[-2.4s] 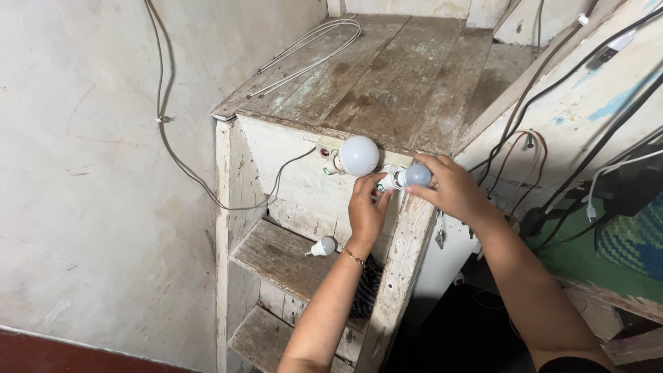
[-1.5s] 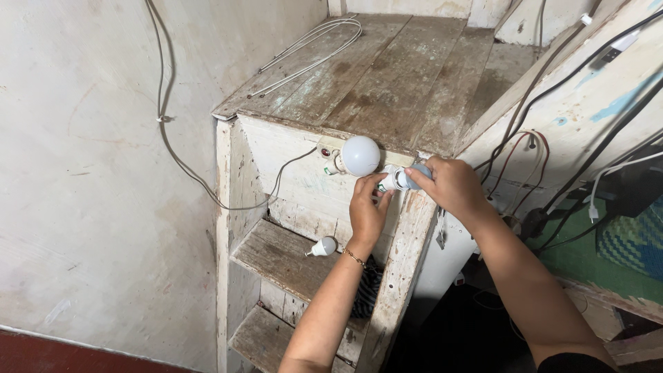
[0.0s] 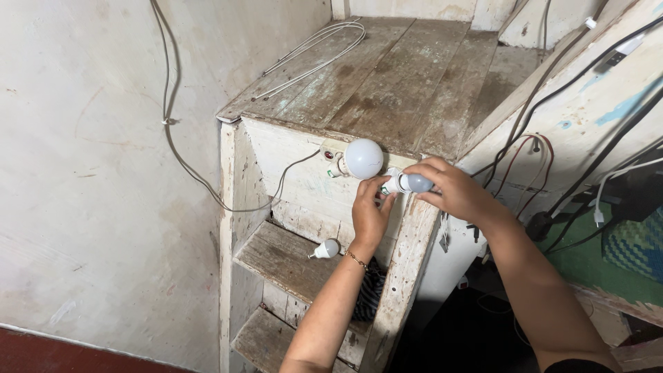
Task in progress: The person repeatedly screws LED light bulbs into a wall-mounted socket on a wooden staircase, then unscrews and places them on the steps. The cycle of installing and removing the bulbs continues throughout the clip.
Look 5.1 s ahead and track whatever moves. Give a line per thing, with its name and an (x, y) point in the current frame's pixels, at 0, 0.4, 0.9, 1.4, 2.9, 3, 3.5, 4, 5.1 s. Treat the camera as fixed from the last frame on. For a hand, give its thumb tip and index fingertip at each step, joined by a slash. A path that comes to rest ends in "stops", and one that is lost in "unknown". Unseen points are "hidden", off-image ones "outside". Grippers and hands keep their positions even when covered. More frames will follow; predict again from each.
right hand: (415, 201)/(406, 174) (407, 179)/(418, 172) (411, 197)/(415, 171) (415, 197)/(409, 165) (410, 200)/(406, 172) (407, 197)/(410, 171) (411, 194)/(410, 163) (408, 184)/(420, 164) (405, 197)/(404, 161)

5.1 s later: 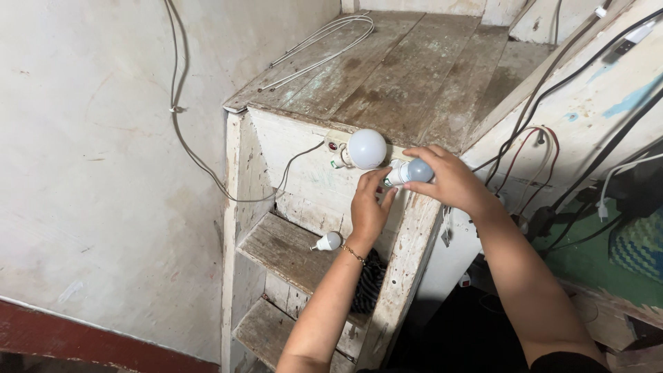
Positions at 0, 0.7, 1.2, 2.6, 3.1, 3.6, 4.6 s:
left hand: (397, 191)/(390, 169) (344, 173)/(328, 154) (342, 171)/(335, 154) stops
right hand: (405, 189)/(405, 153) (355, 169)/(363, 122) (347, 166)/(359, 128) (370, 171)/(354, 137) (352, 149)/(368, 116) (361, 165)/(357, 130) (357, 169)/(360, 126)

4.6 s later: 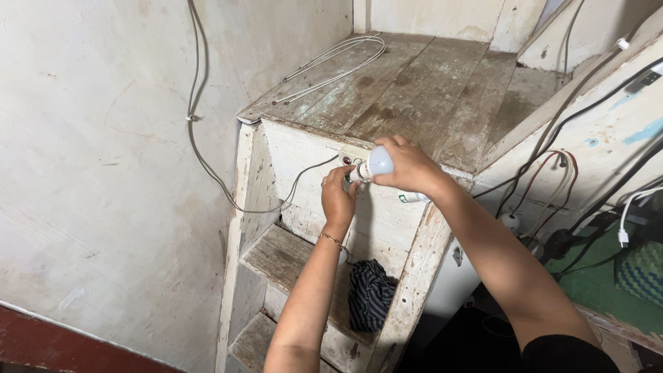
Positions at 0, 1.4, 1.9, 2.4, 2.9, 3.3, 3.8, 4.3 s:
right hand: (375, 183)/(379, 142) (393, 188)/(375, 148) (373, 174)/(387, 142) (397, 187)/(376, 152) (366, 169)/(393, 140) (380, 187)/(384, 140) (393, 191)/(374, 149) (379, 179)/(389, 146)

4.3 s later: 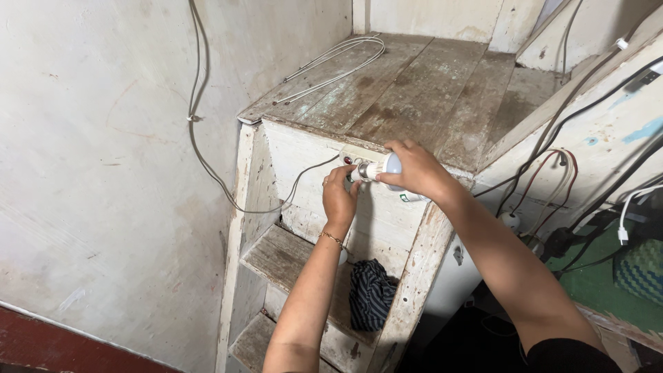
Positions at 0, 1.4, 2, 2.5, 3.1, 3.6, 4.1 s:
large white ribbed LED bulb: (386, 168) (292, 215) (301, 241) (305, 239) (306, 238) (304, 238) (293, 236)
left hand: (360, 184)/(354, 167) (272, 232)/(272, 225) (291, 258)/(291, 255) (298, 261)/(297, 258) (301, 258)/(295, 255) (304, 267)/(296, 261) (327, 271)/(320, 261)
right hand: (379, 178)/(388, 145) (297, 231)/(296, 197) (303, 250)/(305, 230) (307, 248)/(312, 229) (313, 248)/(314, 228) (325, 245)/(326, 229) (336, 260)/(336, 242)

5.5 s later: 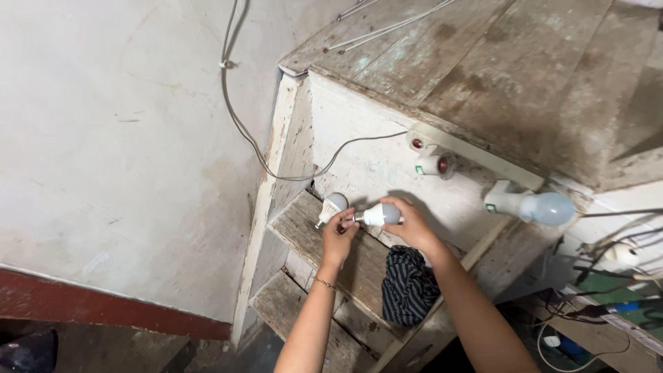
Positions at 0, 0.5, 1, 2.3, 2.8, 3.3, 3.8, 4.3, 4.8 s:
small white LED bulb: (380, 214) (443, 180) (476, 151) (459, 151) (459, 149) (462, 157) (458, 150) stops
left hand: (358, 225)/(353, 209) (402, 190)/(400, 170) (426, 171)/(424, 141) (429, 169)/(432, 142) stops
right hand: (382, 228)/(379, 199) (446, 209)/(450, 170) (478, 176)/(482, 134) (461, 173)/(469, 131) (450, 169)/(471, 127) (468, 182)/(461, 140) (455, 144)/(489, 157) (466, 183)/(450, 145) (455, 142)/(484, 149)

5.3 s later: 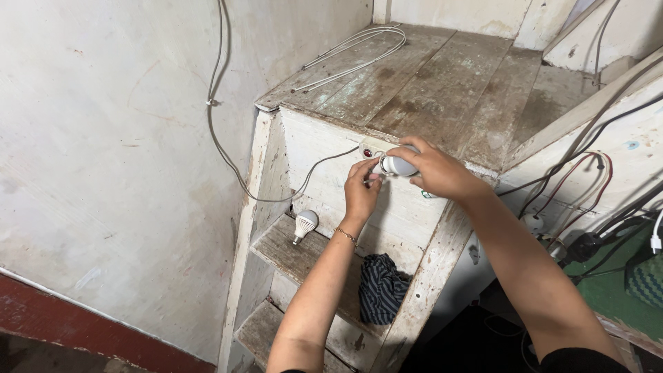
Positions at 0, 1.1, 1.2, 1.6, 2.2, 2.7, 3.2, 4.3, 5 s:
left hand: (380, 183)/(381, 159) (380, 182)/(382, 159) (380, 182)/(381, 160) (381, 182)/(381, 159) (381, 181)/(382, 159) (381, 181)/(382, 159) (380, 182)/(381, 160) (380, 184)/(379, 160) (411, 200)/(405, 186)
right hand: (408, 184)/(389, 154) (407, 185)/(386, 151) (409, 181)/(385, 156) (393, 169)/(404, 148) (406, 185)/(389, 152) (391, 160)/(414, 151) (405, 184)/(388, 152) (402, 183)/(400, 140) (462, 177)/(470, 149)

